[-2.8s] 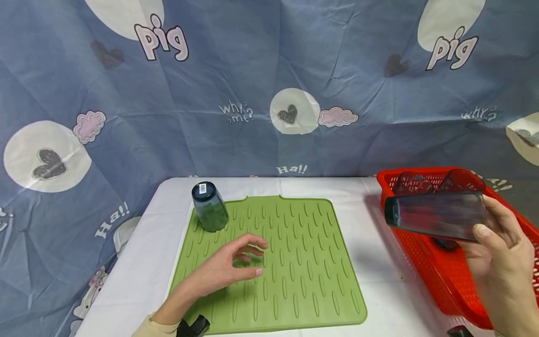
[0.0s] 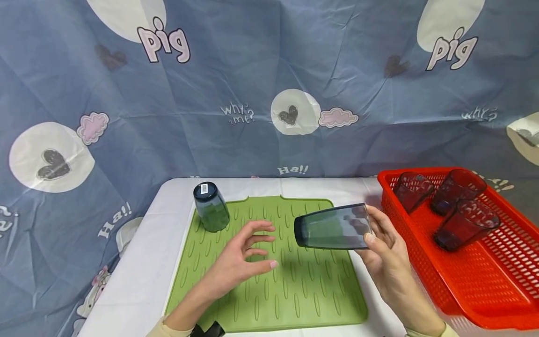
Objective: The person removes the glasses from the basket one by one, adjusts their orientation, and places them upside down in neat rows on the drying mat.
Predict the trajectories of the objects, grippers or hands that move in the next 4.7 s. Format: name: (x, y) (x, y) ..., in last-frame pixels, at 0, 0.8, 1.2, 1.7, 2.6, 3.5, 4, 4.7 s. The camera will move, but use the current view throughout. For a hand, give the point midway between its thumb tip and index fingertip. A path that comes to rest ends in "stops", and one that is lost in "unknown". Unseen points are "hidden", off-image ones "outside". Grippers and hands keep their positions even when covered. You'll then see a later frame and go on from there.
dark blue translucent glass: (334, 228) (311, 248) (307, 251) (305, 251) (302, 245) (279, 228) (274, 225) (263, 223)
left hand: (269, 243) (281, 254) (283, 256) (282, 255) (273, 249) (252, 230) (246, 226) (238, 219)
right hand: (359, 219) (334, 237) (330, 241) (330, 242) (339, 235) (365, 223) (367, 220) (368, 219)

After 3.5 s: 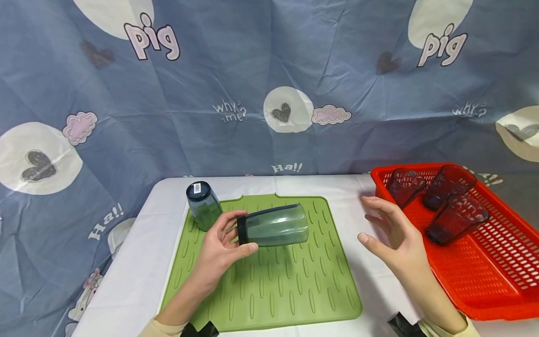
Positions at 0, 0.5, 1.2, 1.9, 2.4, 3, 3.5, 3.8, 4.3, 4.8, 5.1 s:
dark blue translucent glass: (273, 227) (268, 224) (257, 222) (249, 218) (250, 210) (256, 204) (259, 201) stops
left hand: (246, 230) (239, 226) (232, 219) (228, 212) (233, 200) (247, 191) (252, 188) (254, 186) stops
right hand: (358, 220) (360, 217) (361, 216) (363, 213) (367, 212) (362, 213) stops

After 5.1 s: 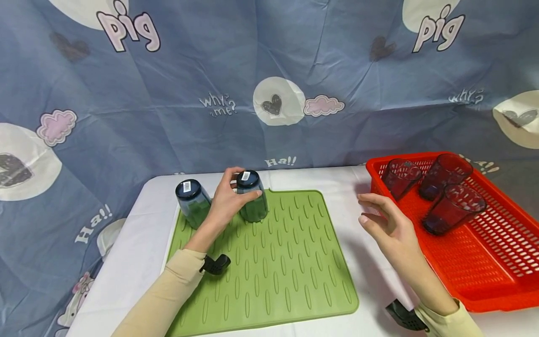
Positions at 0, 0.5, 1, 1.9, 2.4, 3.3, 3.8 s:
left hand: (247, 180) (247, 181) (239, 182) (231, 207) (238, 230) (251, 249) (253, 251)
right hand: (356, 207) (355, 208) (352, 209) (350, 210) (349, 211) (346, 223) (385, 223)

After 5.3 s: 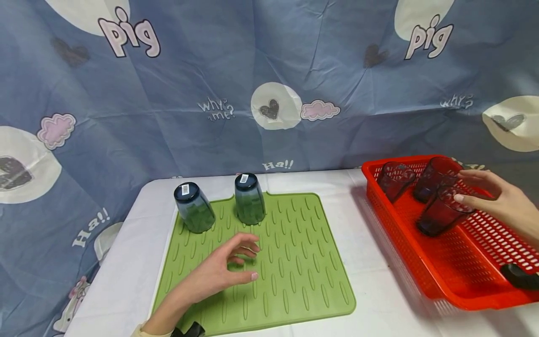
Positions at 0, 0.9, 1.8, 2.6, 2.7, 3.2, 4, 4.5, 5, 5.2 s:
dark blue translucent glass: (446, 212) (446, 211) (447, 210) (454, 203) (454, 203) (456, 194) (432, 191) (398, 197) (370, 202) (359, 203)
right hand: (451, 184) (441, 198) (441, 199) (450, 190) (449, 189) (455, 180) (449, 184) (424, 193) (396, 197) (387, 199)

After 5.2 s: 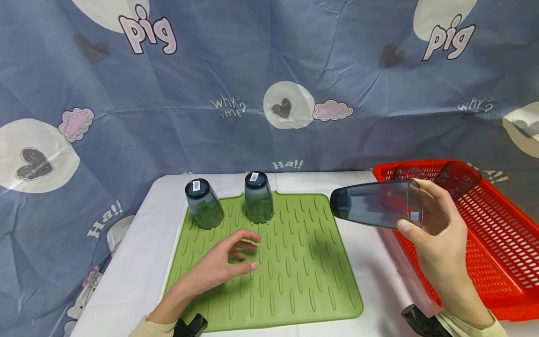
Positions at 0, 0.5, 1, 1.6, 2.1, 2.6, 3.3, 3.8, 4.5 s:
dark blue translucent glass: (377, 204) (358, 208) (348, 212) (332, 224) (313, 237) (299, 247) (297, 247) (295, 244) (291, 243)
left hand: (254, 251) (254, 250) (259, 248) (267, 246) (270, 247) (275, 250) (275, 251) (272, 248) (266, 245)
right hand: (401, 202) (384, 205) (372, 205) (357, 214) (335, 229) (323, 240) (321, 240) (324, 232) (352, 218)

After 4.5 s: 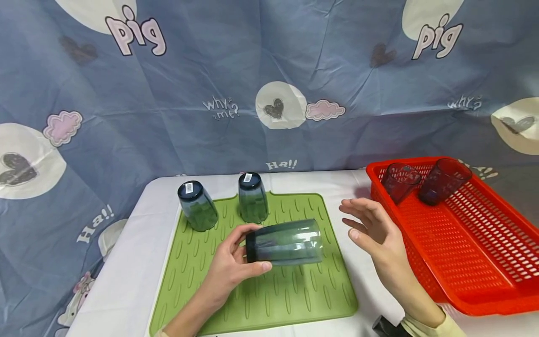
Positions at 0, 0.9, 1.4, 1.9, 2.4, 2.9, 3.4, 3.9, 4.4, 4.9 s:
dark blue translucent glass: (285, 243) (269, 233) (263, 228) (259, 225) (259, 228) (260, 223) (267, 220) (273, 215) (283, 211) (291, 207)
left hand: (260, 246) (245, 234) (236, 228) (233, 225) (234, 224) (237, 218) (245, 212) (254, 208) (269, 203) (280, 197)
right hand: (345, 217) (349, 211) (354, 207) (356, 206) (357, 204) (358, 205) (357, 205) (356, 206) (352, 208) (350, 209)

